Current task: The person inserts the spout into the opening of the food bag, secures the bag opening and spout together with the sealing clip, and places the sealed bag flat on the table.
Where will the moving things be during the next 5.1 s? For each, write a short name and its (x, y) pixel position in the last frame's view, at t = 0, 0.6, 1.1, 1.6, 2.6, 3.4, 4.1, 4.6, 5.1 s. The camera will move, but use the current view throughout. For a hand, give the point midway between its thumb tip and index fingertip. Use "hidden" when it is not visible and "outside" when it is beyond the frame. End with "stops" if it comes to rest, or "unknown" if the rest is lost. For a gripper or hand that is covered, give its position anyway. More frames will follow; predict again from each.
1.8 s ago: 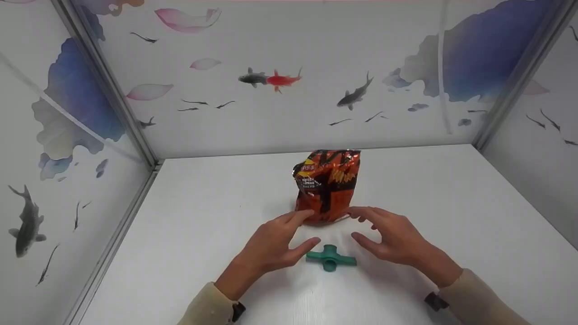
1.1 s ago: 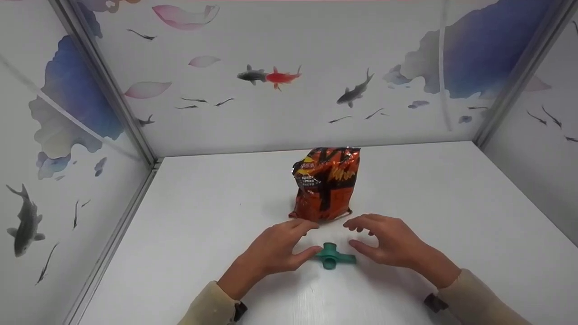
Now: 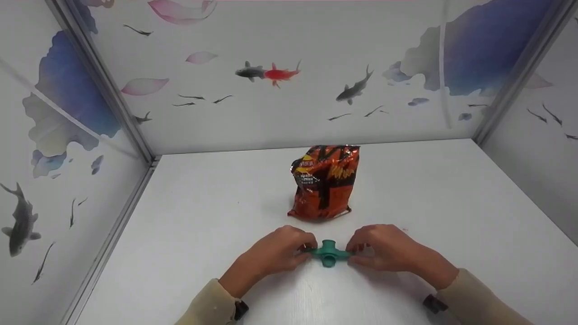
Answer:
green capped spout: (329, 253) (327, 237) (321, 226) (319, 223) (316, 219) (318, 221) (311, 211) (310, 210) (307, 209)
green sealing clip: (331, 255) (328, 239) (325, 231) (323, 228) (323, 227) (323, 228) (323, 239) (324, 245) (325, 247)
left hand: (318, 253) (320, 240) (327, 226) (325, 224) (320, 220) (322, 222) (316, 212) (314, 210) (311, 208)
right hand: (352, 258) (350, 243) (345, 235) (340, 230) (338, 233) (340, 239) (342, 245) (347, 255) (345, 257)

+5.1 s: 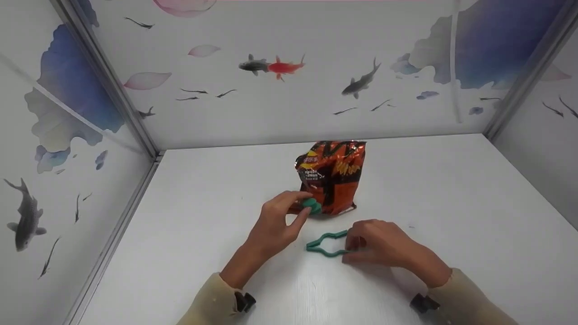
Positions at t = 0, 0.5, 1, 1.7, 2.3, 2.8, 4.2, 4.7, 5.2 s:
green capped spout: (312, 206) (307, 200) (299, 185) (290, 173) (287, 160) (297, 159) (299, 163) stops
left hand: (315, 204) (311, 198) (303, 183) (293, 171) (288, 159) (297, 156) (300, 162) stops
right hand: (349, 255) (345, 218) (343, 178) (341, 150) (342, 142) (345, 146) (313, 156) (312, 161) (315, 162)

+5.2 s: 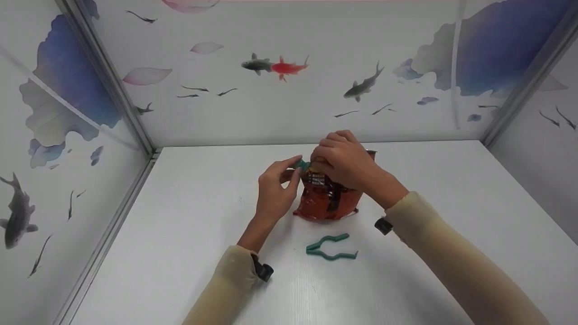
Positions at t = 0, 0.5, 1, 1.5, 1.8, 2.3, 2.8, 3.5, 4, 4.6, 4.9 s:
green sealing clip: (331, 247) (331, 247) (331, 247) (331, 247) (331, 247) (331, 247) (331, 248) (326, 248) (317, 236) (300, 213) (286, 201)
left hand: (305, 164) (308, 165) (307, 166) (307, 164) (297, 170) (311, 213) (322, 254) (317, 253) (307, 240) (287, 220) (276, 212)

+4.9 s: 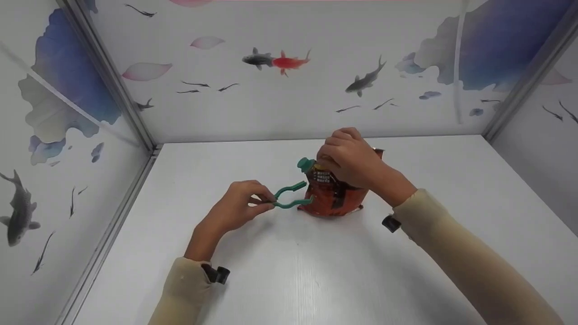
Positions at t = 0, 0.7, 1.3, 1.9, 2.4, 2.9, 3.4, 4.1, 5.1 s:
green sealing clip: (289, 197) (293, 186) (297, 180) (297, 178) (298, 179) (299, 178) (300, 178) (302, 178) (306, 172)
left hand: (279, 208) (283, 198) (288, 192) (289, 189) (289, 190) (291, 190) (294, 188) (297, 184) (300, 183)

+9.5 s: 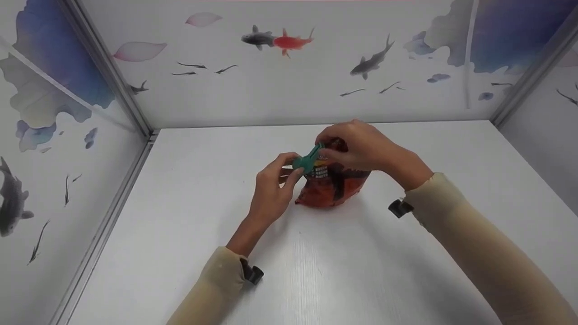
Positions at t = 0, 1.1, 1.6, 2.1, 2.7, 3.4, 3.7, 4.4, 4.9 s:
green capped spout: (303, 164) (300, 167) (299, 167) (298, 168) (298, 163) (297, 160) (297, 160) (297, 155) (302, 152)
green sealing clip: (309, 160) (306, 162) (305, 163) (304, 163) (305, 157) (305, 154) (304, 154) (306, 149) (310, 147)
right hand: (322, 153) (320, 156) (321, 158) (319, 156) (327, 149) (361, 150) (358, 173) (360, 175) (365, 176)

